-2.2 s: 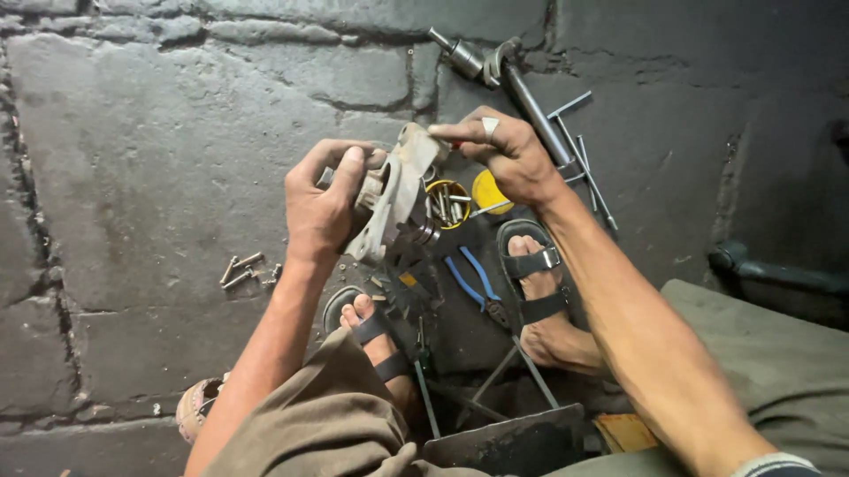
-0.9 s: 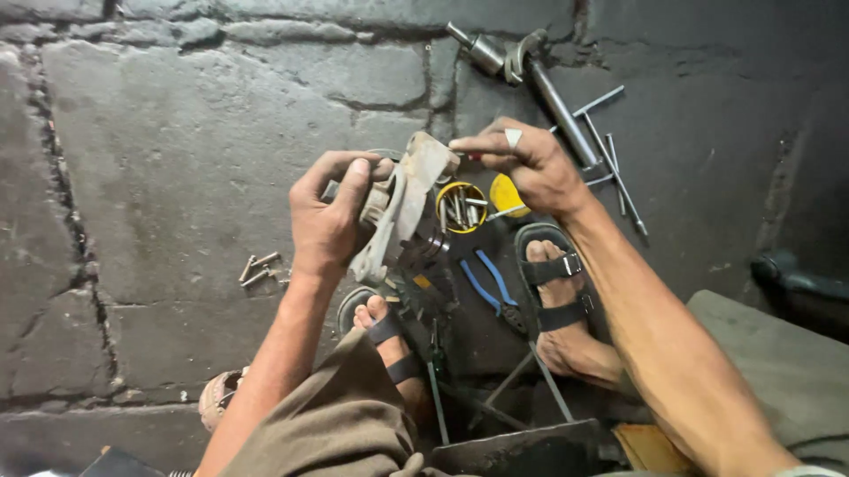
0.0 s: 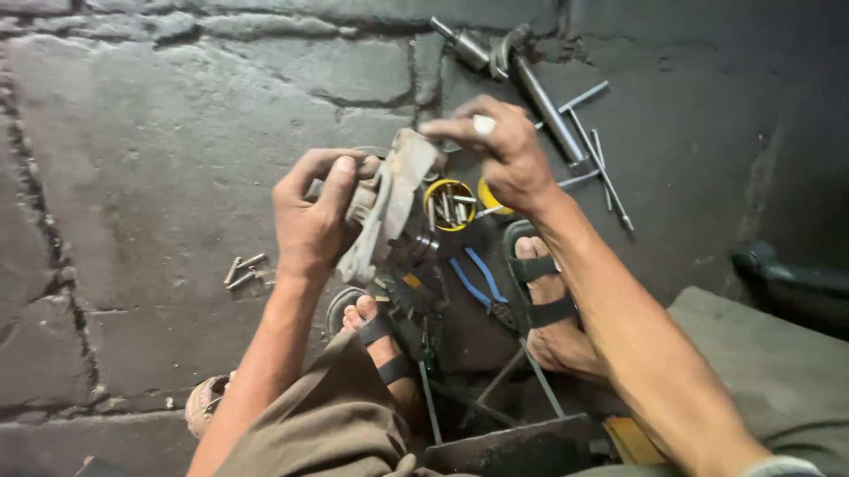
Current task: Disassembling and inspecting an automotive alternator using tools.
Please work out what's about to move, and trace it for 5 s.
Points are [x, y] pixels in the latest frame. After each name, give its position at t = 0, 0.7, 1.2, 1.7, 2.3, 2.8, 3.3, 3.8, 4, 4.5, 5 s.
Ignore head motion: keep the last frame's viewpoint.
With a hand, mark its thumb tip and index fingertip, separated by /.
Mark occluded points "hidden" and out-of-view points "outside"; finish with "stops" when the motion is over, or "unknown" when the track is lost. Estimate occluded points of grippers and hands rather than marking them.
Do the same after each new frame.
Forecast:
grey alternator housing with rotor shaft: [385, 208] [417, 243] [394, 218] [397, 222] [390, 204] [381, 203] stops
thin red-handled scraper blade: hidden [544, 121] [515, 143] hidden hidden hidden [539, 173] [546, 163] stops
left hand: [351, 162]/[361, 157] [421, 199]/[419, 169] [414, 183]/[406, 149] [419, 217]/[403, 137] [412, 208]/[369, 136] [394, 199]/[363, 135] [390, 196]/[358, 135] [392, 200]/[361, 135] [394, 200]/[361, 139] [392, 197]/[357, 135] [395, 198]/[365, 136]
right hand: [474, 147]/[429, 127] [552, 132]/[536, 101] [523, 152]/[512, 120] [472, 159]/[448, 135] [460, 157]/[435, 133] [460, 159]/[424, 137] [454, 157]/[422, 136] [462, 153]/[429, 130] stops

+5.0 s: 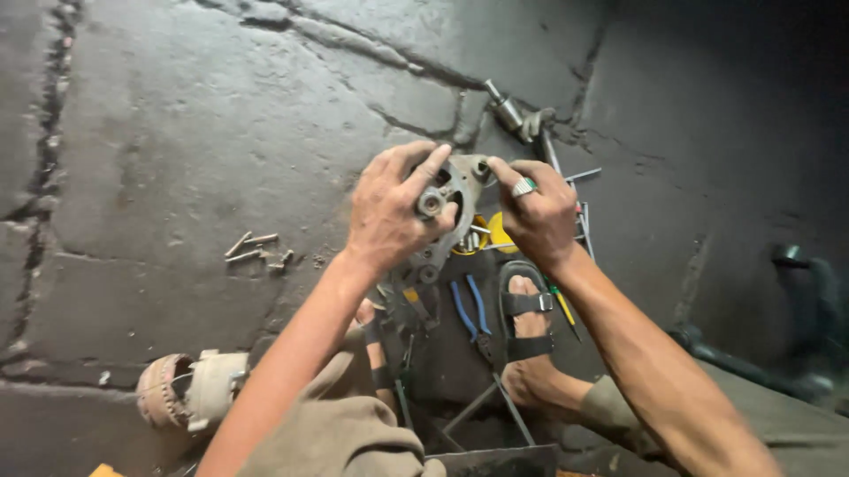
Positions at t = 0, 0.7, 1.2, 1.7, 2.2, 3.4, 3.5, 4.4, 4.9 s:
grey alternator housing with rotor shaft: [435, 209] [429, 209] [428, 210] [427, 211] [425, 211] [429, 195] stops
thin red-handled scraper blade: [577, 208] [565, 206] [570, 204] [573, 209] hidden [470, 206] [472, 206] [476, 195] [478, 206]
left hand: [448, 207]/[447, 148] [439, 206]/[436, 145] [438, 205]/[436, 146] [436, 207]/[434, 146] [436, 208]/[433, 148] [435, 211]/[423, 156] [433, 208]/[422, 154] [431, 213]/[385, 132] [437, 209]/[407, 141]
right hand: [504, 181]/[491, 159] [488, 180]/[474, 159] [490, 178]/[476, 155] [504, 173]/[486, 153] [505, 165]/[503, 149] [469, 179]/[470, 193] [470, 179]/[471, 193] [474, 176]/[476, 187] [476, 186]/[477, 196]

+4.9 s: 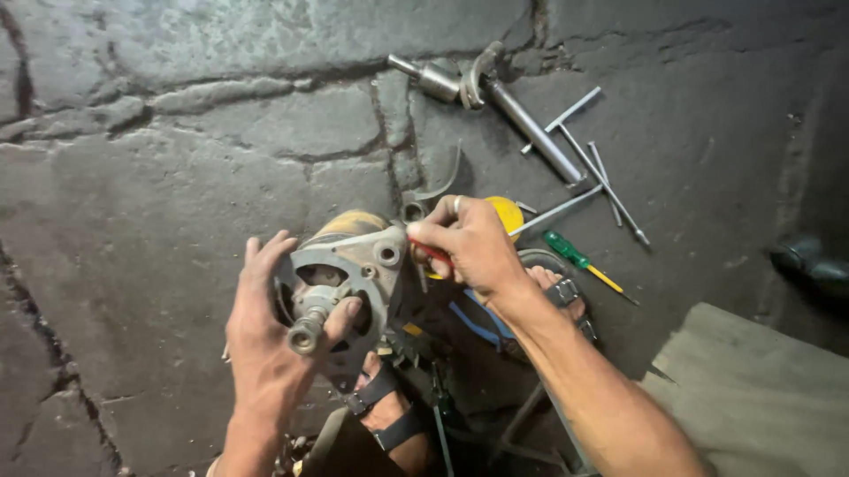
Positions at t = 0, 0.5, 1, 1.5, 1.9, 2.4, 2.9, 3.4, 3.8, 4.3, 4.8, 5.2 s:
thin red-handled scraper blade: [427, 252] [434, 274] [439, 287] [440, 288] [441, 283] [437, 288] [437, 288] [437, 286] [446, 290] [446, 293] [447, 293] [445, 306]
left hand: [355, 302]/[285, 243] [348, 302]/[292, 229] [348, 305]/[318, 211] [349, 304]/[315, 202] [350, 306]/[314, 203] [347, 307]/[314, 203] [349, 308]/[316, 202] [352, 306]/[319, 202] [352, 307]/[320, 202] [350, 297]/[317, 196] stops
right hand: [414, 229]/[425, 235] [420, 250]/[431, 259] [422, 268]/[434, 275] [424, 272]/[435, 281] [424, 270]/[437, 276] [420, 273]/[434, 279] [417, 274]/[431, 279] [420, 275]/[431, 279] [428, 275]/[443, 282] [430, 278]/[448, 285] [433, 276]/[445, 285] [433, 283]/[444, 295]

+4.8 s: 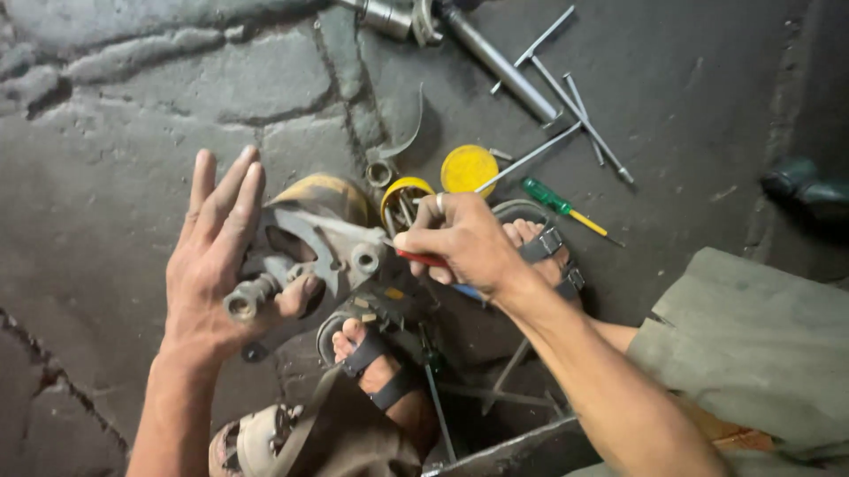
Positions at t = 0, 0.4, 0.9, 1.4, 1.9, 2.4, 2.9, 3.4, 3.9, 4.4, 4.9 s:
thin red-handled scraper blade: [419, 257] [417, 271] [414, 279] [408, 278] [409, 275] [403, 279] [404, 272] [404, 268] [397, 237] [388, 241] [387, 249]
left hand: [315, 275]/[256, 168] [313, 271]/[256, 164] [318, 270]/[258, 164] [319, 268]/[259, 167] [324, 265]/[279, 170] [327, 258]/[282, 173] [325, 259]/[281, 175] [321, 255]/[272, 183] [323, 248]/[254, 189] [320, 241]/[249, 188] [321, 239]/[248, 187]
right hand: [402, 240]/[416, 248] [401, 248]/[416, 259] [404, 253]/[417, 269] [406, 249]/[420, 268] [416, 246]/[420, 263] [409, 243]/[410, 260] [405, 238]/[410, 256] [403, 237]/[412, 255] [405, 209]/[409, 229] [397, 202]/[400, 224] [393, 215]/[400, 239]

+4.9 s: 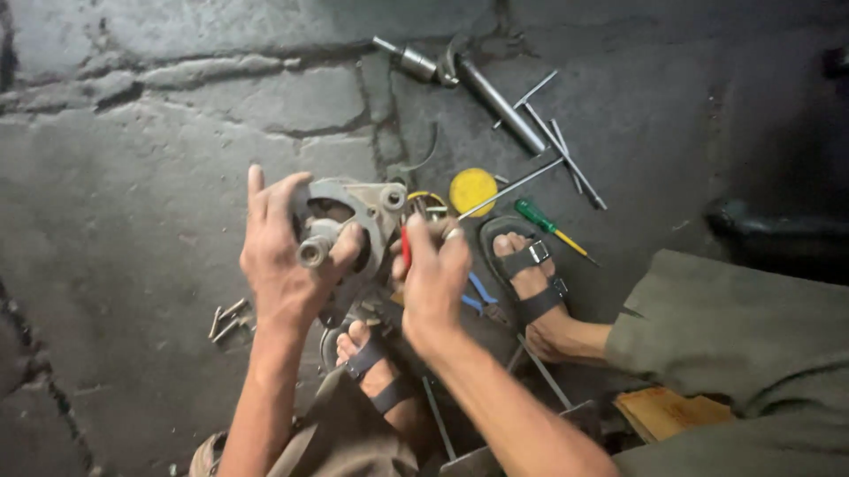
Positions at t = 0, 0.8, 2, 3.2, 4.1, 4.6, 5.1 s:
grey alternator housing with rotor shaft: [332, 236] [336, 238] [394, 274] [322, 77] [329, 92] [318, 106] [318, 113]
thin red-handled scraper blade: [406, 245] [428, 257] hidden [425, 93] hidden hidden [502, 62]
left hand: [355, 228]/[304, 177] [360, 227]/[284, 196] [407, 260]/[346, 253] [330, 82]/[316, 17] [330, 93]/[305, 45] [322, 109]/[298, 66] [328, 111]/[303, 65]
right hand: [414, 216]/[416, 238] [435, 232]/[433, 240] unknown

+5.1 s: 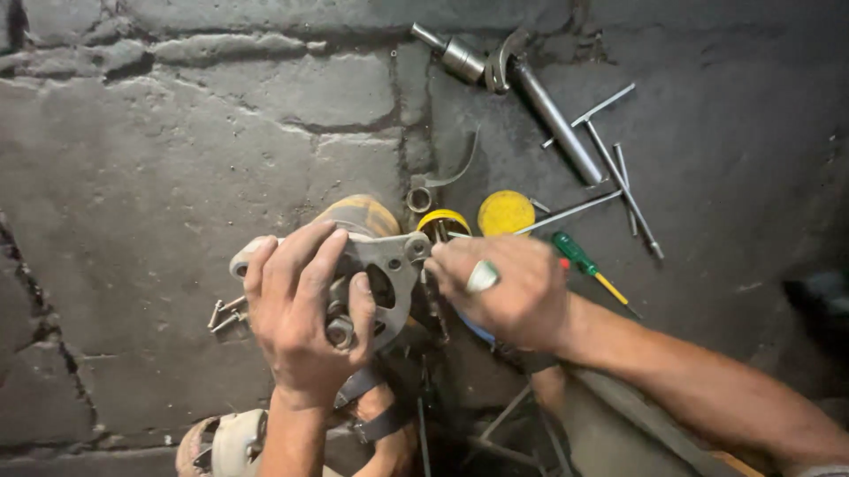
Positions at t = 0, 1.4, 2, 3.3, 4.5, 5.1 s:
thin red-handled scraper blade: [560, 264] [528, 199] [526, 199] hidden hidden hidden
left hand: [358, 276]/[338, 234] [375, 268]/[347, 228] [375, 273]/[348, 232] [378, 272]/[350, 233] [364, 314]/[350, 291] [367, 311]/[350, 290]
right hand: [438, 269]/[444, 253] [450, 260]/[432, 233] [449, 257]/[428, 239] [498, 266]/[472, 256] [447, 282]/[436, 270] [450, 275]/[440, 266]

